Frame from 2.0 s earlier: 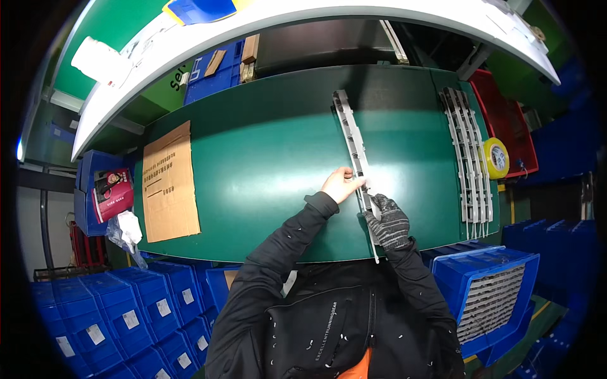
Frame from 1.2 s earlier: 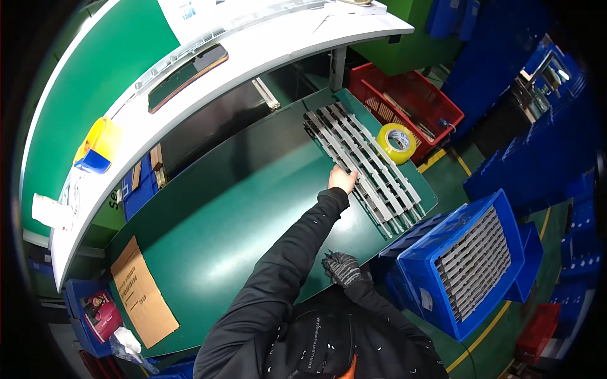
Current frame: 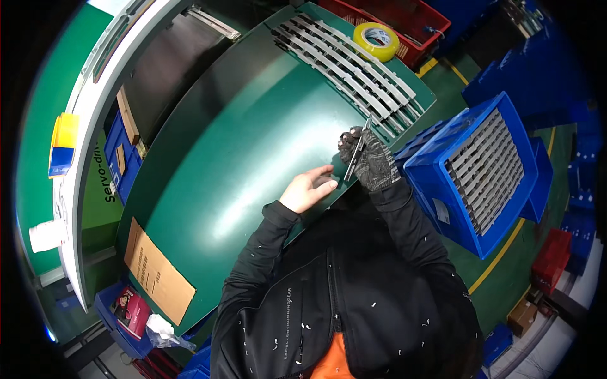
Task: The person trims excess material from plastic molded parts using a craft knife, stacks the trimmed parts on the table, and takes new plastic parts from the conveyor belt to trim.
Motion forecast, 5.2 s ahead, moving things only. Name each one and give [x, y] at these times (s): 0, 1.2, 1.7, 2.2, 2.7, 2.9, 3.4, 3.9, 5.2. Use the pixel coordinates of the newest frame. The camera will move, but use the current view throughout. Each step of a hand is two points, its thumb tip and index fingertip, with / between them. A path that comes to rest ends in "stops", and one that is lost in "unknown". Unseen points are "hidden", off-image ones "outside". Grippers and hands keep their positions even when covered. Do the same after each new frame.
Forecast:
craft knife: [358, 152] [393, 170] [404, 170] [404, 168] [335, 165] [334, 169] [332, 169] [330, 171] hidden
left hand: [333, 184]/[330, 169] [359, 164]/[355, 151] [332, 138]/[329, 141] [359, 188]/[356, 175] [249, 172]/[223, 152] [255, 172]/[221, 149] [255, 171]/[220, 149] [255, 167]/[226, 148] [326, 174]/[327, 168]
right hand: [366, 132]/[355, 133] [407, 141]/[376, 136] [419, 146]/[386, 141] [422, 144]/[393, 141] [340, 170]/[340, 162] [342, 172]/[340, 164] [338, 170]/[340, 166] [337, 172]/[338, 166] [330, 178]/[330, 168]

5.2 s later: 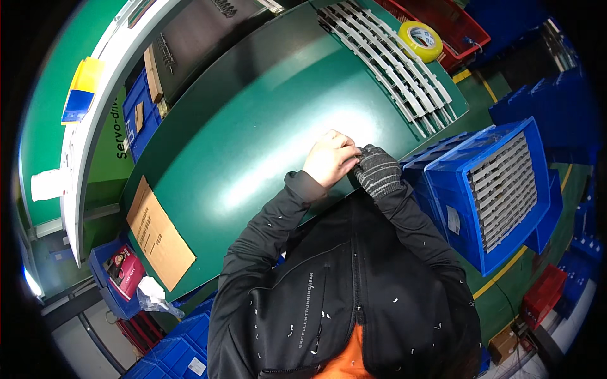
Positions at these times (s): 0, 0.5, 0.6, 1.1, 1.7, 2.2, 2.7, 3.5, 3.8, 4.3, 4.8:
grey finned plastic strip: [166, 53] [166, 53] [166, 53] [166, 53] [166, 53] hidden hidden [228, 173] [241, 172] [206, 187] [196, 224]
craft knife: hidden [348, 162] [349, 162] [363, 155] [360, 161] [363, 168] [358, 165] [358, 146] [346, 149] [295, 116] [306, 117]
left hand: [355, 160]/[357, 154] [353, 142]/[351, 137] [357, 145]/[355, 140] [243, 286]/[237, 290] [188, 139]/[182, 131] [188, 89]/[182, 82] [246, 35]/[243, 32] [265, 182]/[241, 170] [257, 179]/[250, 174] [254, 208]/[247, 201] [287, 197]/[295, 197]
right hand: [355, 165]/[357, 156] [354, 170]/[357, 156] [354, 168]/[356, 154] [369, 159]/[369, 150] [368, 156]/[370, 152] [369, 161]/[372, 157] [369, 159]/[370, 155] [359, 151]/[363, 142] [343, 158]/[342, 157] [282, 137]/[278, 134] [297, 137]/[293, 136]

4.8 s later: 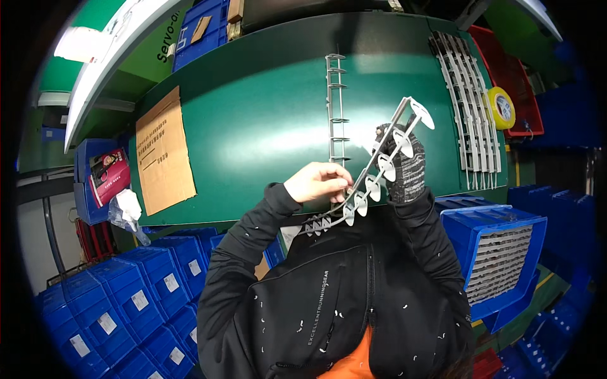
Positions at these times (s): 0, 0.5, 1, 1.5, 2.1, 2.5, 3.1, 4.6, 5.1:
grey finned plastic strip: [365, 185] [380, 190] [335, 163] [353, 168] [353, 168] [351, 164] [358, 176] [392, 161] [393, 161]
craft knife: [404, 121] [410, 127] [399, 141] [386, 146] [393, 151] [373, 166] hidden hidden hidden
left hand: [344, 182]/[349, 185] [362, 194]/[371, 184] [331, 156]/[346, 143] [343, 180]/[354, 156] [339, 173]/[354, 156] [341, 170]/[354, 167] [354, 175]/[372, 181] [343, 182]/[356, 171] [347, 184]/[359, 172]
right hand: [390, 134]/[381, 130] [382, 144]/[378, 136] [400, 147]/[386, 156] [392, 154]/[385, 148] [399, 160]/[395, 163] [379, 174]/[382, 168] [398, 146]/[380, 141] [409, 152]/[401, 149] [409, 154]/[404, 149]

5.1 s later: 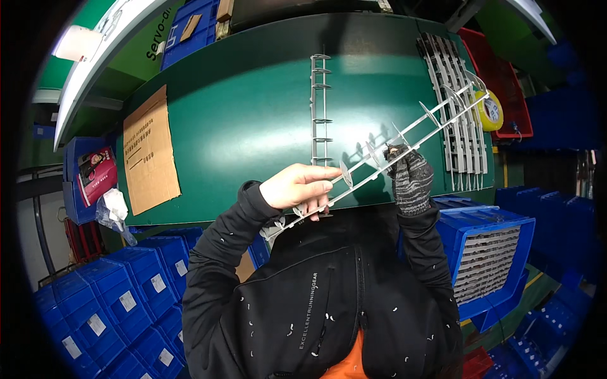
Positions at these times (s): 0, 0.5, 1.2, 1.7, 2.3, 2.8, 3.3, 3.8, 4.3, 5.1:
grey finned plastic strip: [373, 162] [359, 144] [350, 149] [384, 134] [353, 115] [347, 132] [342, 111] [320, 123] [316, 118] [288, 116]
craft knife: hidden [410, 151] [360, 159] [423, 131] [344, 154] [381, 134] [352, 108] [329, 140] [313, 156] [326, 140]
left hand: [327, 185]/[341, 173] [327, 168]/[329, 173] [340, 179]/[334, 170] [317, 164]/[324, 158] [321, 153]/[328, 161] [314, 155]/[322, 164] [312, 164]/[313, 138] [281, 151]/[302, 150] [272, 140]/[301, 142] [276, 154]/[281, 150]
right hand: [391, 155]/[387, 150] [402, 155]/[393, 160] [367, 165]/[366, 168] [409, 133]/[402, 127] [350, 159]/[348, 160] [375, 142]/[365, 145] [342, 120]/[338, 120] [331, 139]/[325, 145] [315, 162]/[319, 159] [330, 148]/[335, 139]

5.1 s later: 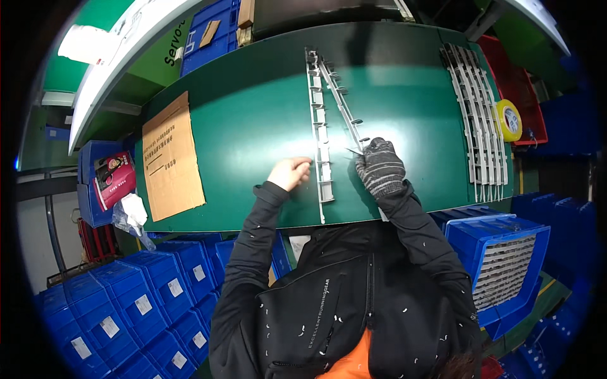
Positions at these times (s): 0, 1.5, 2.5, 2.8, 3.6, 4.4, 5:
grey finned plastic strip: [353, 131] [320, 216] [320, 224] [293, 205] [353, 154] [344, 178] [345, 179]
craft knife: [357, 153] [360, 181] [363, 184] [385, 177] [441, 159] [390, 166] [389, 159]
left hand: [305, 165]/[310, 161] [349, 163]/[351, 171] [356, 166]/[359, 178] [294, 151]/[300, 157] [192, 182]/[211, 193] [352, 147]/[365, 161] [351, 153]/[362, 156]
right hand: [361, 160]/[366, 152] [361, 191]/[366, 188] [363, 198]/[363, 189] [368, 195]/[371, 194] [448, 135]/[439, 133] [392, 173]/[394, 168] [392, 171]/[394, 172]

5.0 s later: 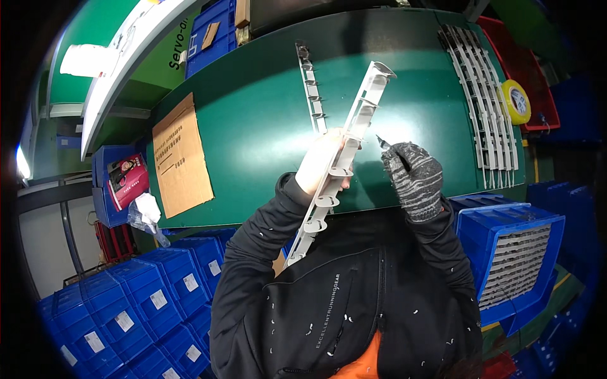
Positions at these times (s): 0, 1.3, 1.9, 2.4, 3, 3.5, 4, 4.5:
grey finned plastic strip: [339, 166] [347, 161] [405, 128] [389, 151] [392, 128] [395, 121] [386, 112] [387, 111]
craft knife: [383, 144] [395, 133] [467, 141] [452, 108] [378, 174] [380, 169] [372, 156] [372, 158]
left hand: [343, 139]/[356, 142] [346, 150]/[350, 156] [315, 173]/[322, 167] [342, 171]/[350, 182] [337, 164]/[345, 178] [342, 163]/[350, 175] [344, 163]/[351, 169] [343, 165]/[352, 169]
right hand: [387, 156]/[390, 157] [399, 144]/[389, 148] [498, 95]/[488, 86] [439, 115]/[430, 111] [388, 178]/[382, 177] [387, 177]/[385, 175] [384, 166]/[385, 164] [383, 171]/[385, 168]

